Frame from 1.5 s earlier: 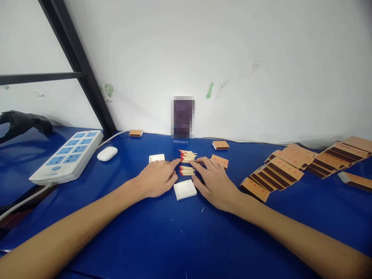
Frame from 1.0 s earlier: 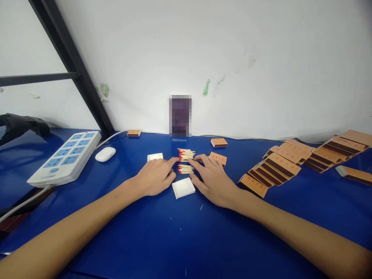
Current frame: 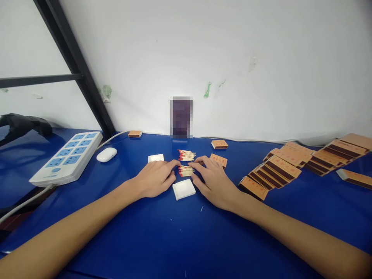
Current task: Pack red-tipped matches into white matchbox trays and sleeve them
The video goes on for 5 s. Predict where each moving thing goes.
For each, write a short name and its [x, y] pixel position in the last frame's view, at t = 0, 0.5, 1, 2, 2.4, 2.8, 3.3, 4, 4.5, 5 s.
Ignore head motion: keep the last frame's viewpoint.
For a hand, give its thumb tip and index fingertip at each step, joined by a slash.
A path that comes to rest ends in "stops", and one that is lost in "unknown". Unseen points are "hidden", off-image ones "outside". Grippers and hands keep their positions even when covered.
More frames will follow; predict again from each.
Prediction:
right hand: [194, 174]/[187, 166] [198, 171]/[189, 170] [197, 170]/[193, 174] [197, 173]/[187, 169] [195, 175]/[185, 172] [192, 177]/[183, 177] [196, 174]/[185, 165] [196, 175]/[187, 171] stops

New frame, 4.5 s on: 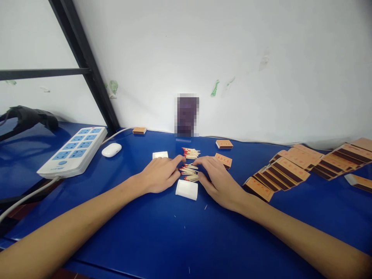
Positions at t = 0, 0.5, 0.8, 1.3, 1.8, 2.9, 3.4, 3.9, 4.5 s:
left hand: [178, 169]/[183, 162] [181, 168]/[187, 158] [181, 168]/[187, 158] [180, 168]/[186, 159] [179, 169]/[185, 164] [182, 168]/[184, 162] [183, 170]/[185, 165] [186, 169]/[182, 167] [184, 204]/[186, 189]
right hand: [201, 173]/[192, 167] [200, 173]/[192, 168] [201, 173]/[192, 167] [200, 174]/[193, 164] [201, 174]/[192, 165] [199, 173]/[189, 167] [195, 180]/[185, 166] [190, 172]/[185, 170] [191, 171]/[185, 171]

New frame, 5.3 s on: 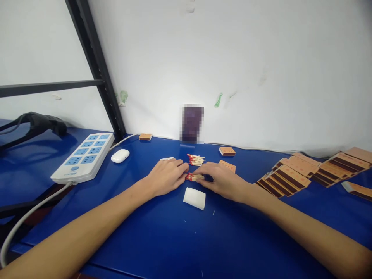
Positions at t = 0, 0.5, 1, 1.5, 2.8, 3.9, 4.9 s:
bunch of red-tipped matches: [195, 177] [195, 177] [196, 175] [198, 175] [198, 193] stops
left hand: [186, 174]/[184, 173] [194, 179]/[191, 178] [194, 177]/[189, 177] [190, 177]/[189, 177] [192, 206]/[191, 195] [195, 204]/[200, 194] [197, 206]/[201, 188]
right hand: [196, 179]/[196, 183] [196, 178]/[193, 178] [196, 177]/[193, 177] [197, 177]/[195, 177] [198, 195]/[198, 199] [210, 198]/[206, 203] [211, 195]/[209, 201]

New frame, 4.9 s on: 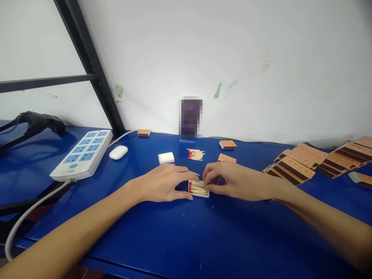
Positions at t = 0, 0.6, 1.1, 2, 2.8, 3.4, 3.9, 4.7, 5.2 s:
left hand: [195, 201]/[200, 183] [189, 171]/[188, 173] [194, 182]/[190, 185] [188, 185]/[188, 178] [193, 179]/[190, 182] [187, 166]/[189, 166] [188, 167]/[186, 170] [186, 167]/[186, 168] [189, 168]/[189, 164]
right hand: [209, 189]/[208, 195] [204, 170]/[203, 176] [213, 172]/[209, 175] [205, 202]/[212, 189] [202, 200]/[209, 191] [203, 166]/[198, 164] [203, 166]/[197, 165] [203, 166]/[196, 162] [203, 167]/[197, 165]

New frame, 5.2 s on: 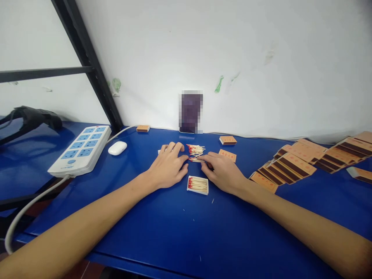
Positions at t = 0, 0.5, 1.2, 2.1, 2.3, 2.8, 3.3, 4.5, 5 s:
right hand: [203, 163]/[196, 160] [204, 162]/[196, 155] [200, 154]/[200, 159] [203, 151]/[203, 156] [201, 150]/[200, 153] [196, 152]/[198, 155] [199, 154]/[199, 156] [200, 150]/[198, 153] [199, 148]/[197, 148]

